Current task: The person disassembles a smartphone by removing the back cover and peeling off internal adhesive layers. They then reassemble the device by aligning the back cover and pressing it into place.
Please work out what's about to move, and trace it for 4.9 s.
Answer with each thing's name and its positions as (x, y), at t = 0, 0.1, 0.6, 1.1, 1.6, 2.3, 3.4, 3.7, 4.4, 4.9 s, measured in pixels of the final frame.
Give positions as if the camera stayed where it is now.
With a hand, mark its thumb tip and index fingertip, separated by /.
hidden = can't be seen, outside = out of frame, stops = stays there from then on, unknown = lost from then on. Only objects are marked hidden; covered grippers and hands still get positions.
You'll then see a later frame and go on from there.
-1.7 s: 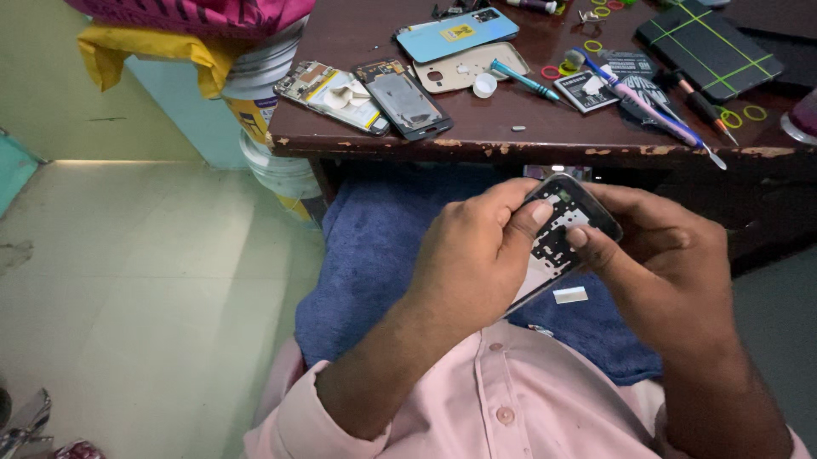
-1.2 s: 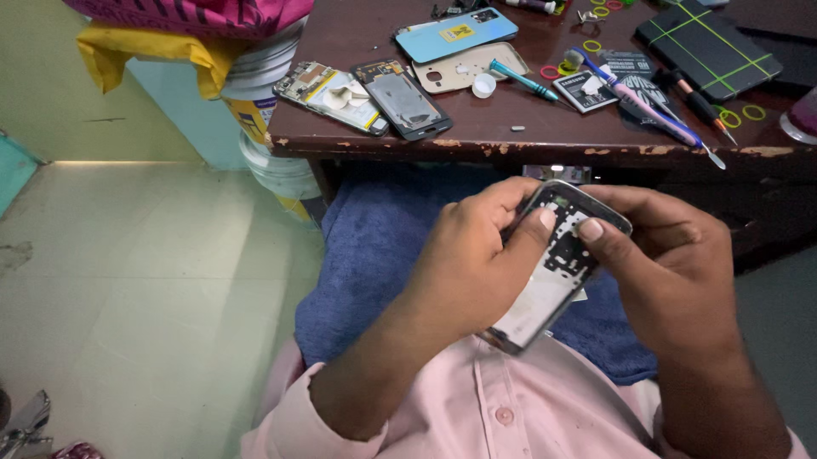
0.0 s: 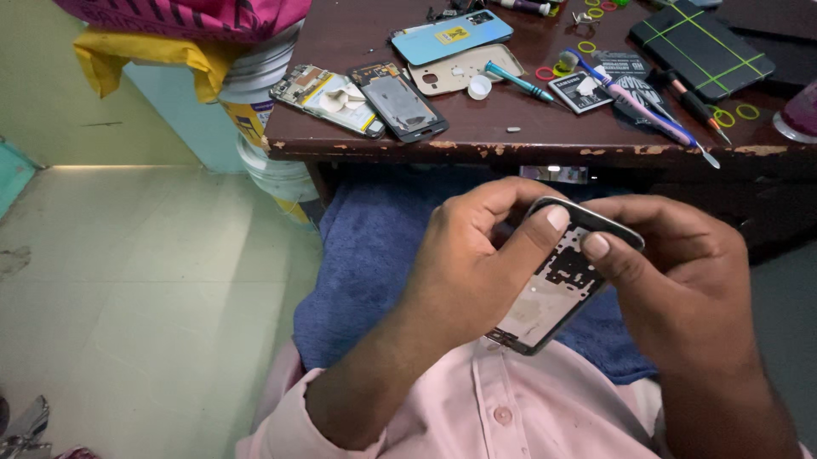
white smartphone body: (557, 278) (557, 279) (555, 289) (548, 293) (573, 280) (574, 235) (555, 247) (552, 243) (545, 233) (549, 242)
left hand: (561, 216)/(568, 214) (561, 218)/(567, 216) (554, 232)/(546, 240) (546, 230)/(533, 244) (562, 258)/(557, 243) (558, 211)/(553, 196) (534, 197)/(539, 198) (538, 202)/(545, 196) (547, 226)/(545, 206) (544, 221)/(543, 207)
right hand: (591, 246)/(582, 217) (589, 246)/(583, 217) (585, 263)/(583, 232) (578, 271)/(575, 239) (597, 273)/(596, 239) (637, 210)/(641, 183) (590, 234)/(588, 213) (587, 230)/(574, 213) (566, 235)/(569, 213) (564, 231)/(569, 218)

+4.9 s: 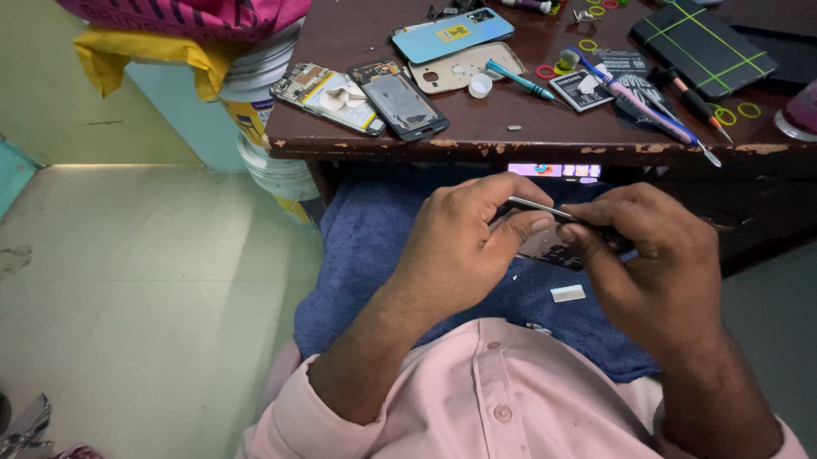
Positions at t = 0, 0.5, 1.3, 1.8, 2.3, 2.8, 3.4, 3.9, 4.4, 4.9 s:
white smartphone body: (549, 238) (549, 247) (542, 245) (546, 253) (545, 253) (534, 237) (538, 246) (518, 231) (511, 220) (527, 195)
left hand: (543, 217)/(543, 203) (551, 220)/(546, 204) (549, 209)/(548, 186) (553, 224)/(556, 208) (545, 220)/(549, 207) (552, 210)/(554, 189) (553, 211)/(546, 191) (516, 171)/(512, 152) (466, 140)/(466, 125) (555, 208)/(562, 193)
right hand: (564, 227)/(569, 214) (576, 235)/(581, 218) (571, 235)/(571, 206) (559, 237)/(564, 221) (556, 233)/(570, 224) (550, 225)/(532, 216) (553, 227)/(547, 209) (550, 241)/(524, 225) (565, 237)/(535, 224) (574, 231)/(553, 202)

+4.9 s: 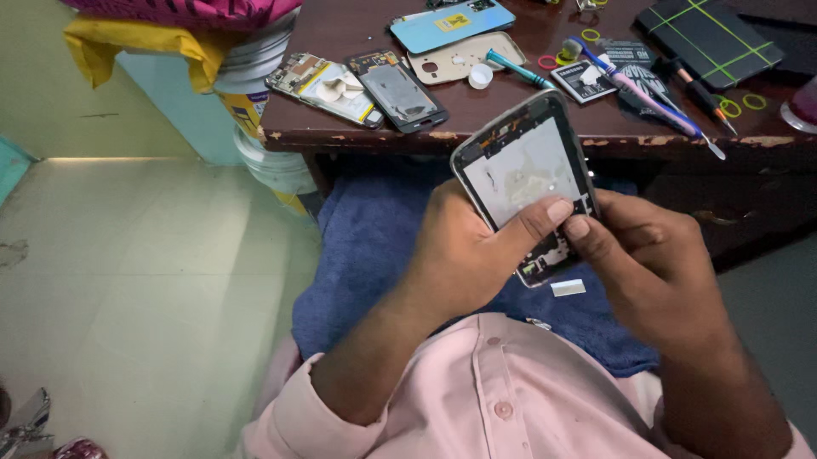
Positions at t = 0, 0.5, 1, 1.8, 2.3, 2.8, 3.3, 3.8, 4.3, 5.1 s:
white smartphone body: (529, 191) (533, 189) (488, 182) (525, 200) (552, 237) (560, 252) (559, 250) (553, 258) (563, 255) (612, 210)
left hand: (556, 205)/(564, 189) (559, 207)/(555, 196) (497, 169)/(506, 152) (544, 216)/(534, 180) (562, 240)/(565, 179) (562, 265)/(577, 190) (554, 199)/(571, 185) (561, 196)/(571, 183) (571, 209)/(580, 198) (556, 236)/(566, 191)
right hand: (575, 228)/(554, 199) (566, 228)/(561, 210) (561, 249)/(534, 205) (576, 226)/(548, 217) (588, 228)/(579, 191) (609, 222)/(606, 185) (606, 230)/(609, 193) (598, 225)/(594, 189) (590, 223)/(595, 194) (677, 163)/(670, 150)

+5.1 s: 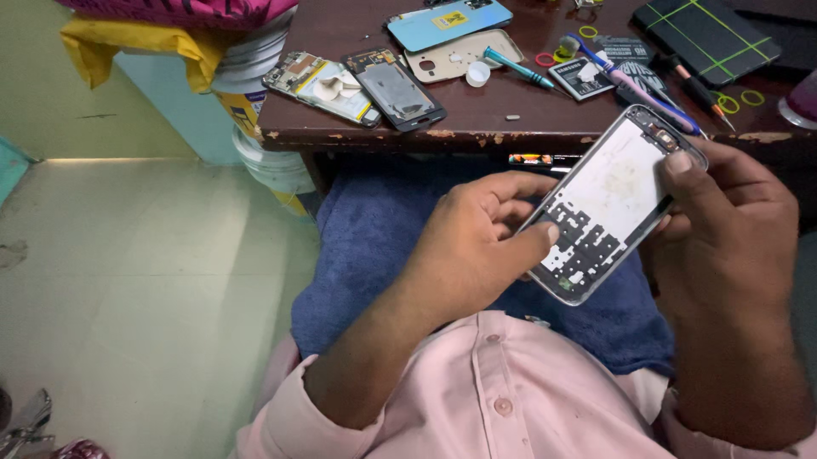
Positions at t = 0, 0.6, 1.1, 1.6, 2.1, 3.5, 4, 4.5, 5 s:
white smartphone body: (610, 204) (514, 174) (561, 260) (563, 257) (567, 232) (551, 204) (486, 213) (447, 189) (371, 154)
left hand: (553, 231)/(563, 185) (463, 140)/(470, 114) (553, 218)/(566, 193) (550, 208)/(558, 174) (542, 215)/(549, 162) (523, 213)/(516, 138) (433, 145)/(532, 147) (369, 114)/(489, 107) (287, 120)/(385, 68)
right hand: (675, 156)/(669, 142) (561, 231)/(561, 190) (593, 215)/(576, 194) (594, 205)/(585, 191) (605, 190)/(599, 172) (572, 216)/(565, 179) (562, 246)/(558, 192) (621, 190)/(637, 155) (641, 171)/(647, 153)

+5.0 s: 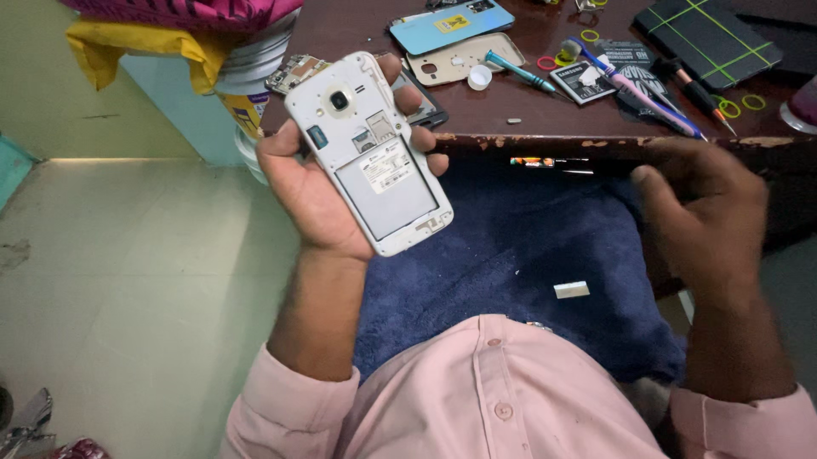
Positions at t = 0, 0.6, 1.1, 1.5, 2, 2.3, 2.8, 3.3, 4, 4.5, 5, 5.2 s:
white smartphone body: (369, 154) (382, 157) (385, 144) (408, 112) (438, 128) (475, 131) (486, 129) (494, 133) (508, 153) (492, 163) (251, 97) (238, 106)
small silver home button: (514, 121) (514, 121) (502, 120) hidden hidden hidden (566, 175) (523, 218) (513, 239) hidden hidden hidden
left hand: (285, 120)/(383, 68) (308, 120)/(396, 75) (326, 111)/(383, 111) (405, 142)/(389, 88) (408, 136)/(440, 113) (436, 145)/(478, 113) (484, 213)/(487, 113) (491, 228)/(490, 112) (513, 234)/(503, 131) (508, 220)/(488, 143) (299, 127)/(241, 85) (282, 126)/(227, 92)
right hand: (642, 171)/(648, 153) (582, 181)/(587, 156) (517, 139)/(509, 120) (583, 168)/(584, 159) (552, 202)/(547, 174) (545, 197)/(544, 177) (572, 180)/(572, 168) (533, 226)/(536, 215) (528, 232)/(558, 198) (562, 227)/(580, 197) (456, 148)/(483, 119) (399, 117)/(438, 86)

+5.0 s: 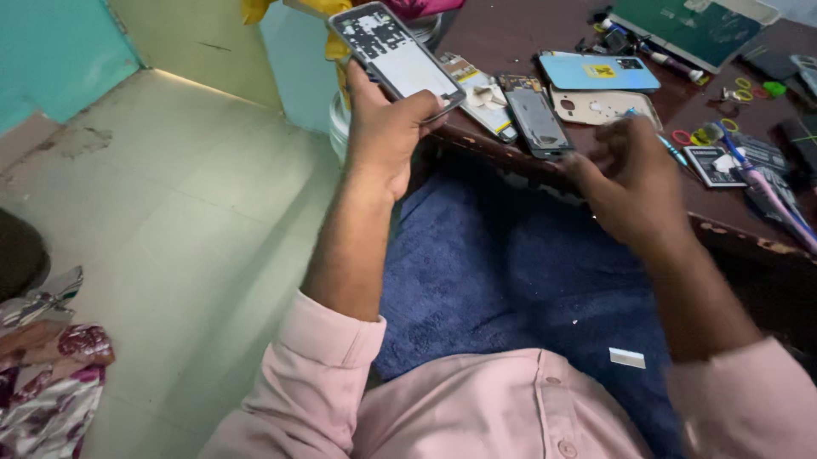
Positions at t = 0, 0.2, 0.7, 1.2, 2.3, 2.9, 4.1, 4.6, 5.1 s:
white smartphone body: (397, 64) (382, 70) (404, 70) (428, 77) (536, 173) (633, 232) (626, 240) (620, 242) (611, 241)
phone display panel: (536, 117) (536, 117) (478, 82) (489, 71) (770, 165) (706, 224) (678, 235) (644, 232) (635, 232)
small silver home button: hidden hidden (448, 116) (461, 125) (584, 217) (656, 297) (650, 304) hidden hidden
left hand: (434, 102)/(388, 51) (419, 99)/(373, 55) (435, 106)/(382, 53) (448, 119)/(403, 51) (504, 148)/(546, 145) (593, 159)/(653, 191) (601, 172)/(651, 210) (587, 161)/(655, 200) (611, 203)/(623, 204)
right hand: (572, 161)/(605, 139) (519, 117)/(565, 96) (488, 109)/(539, 54) (484, 105)/(532, 38) outside/(742, 143) (713, 242)/(693, 210) (655, 254)/(661, 217) (608, 263)/(660, 208) (601, 268)/(642, 212)

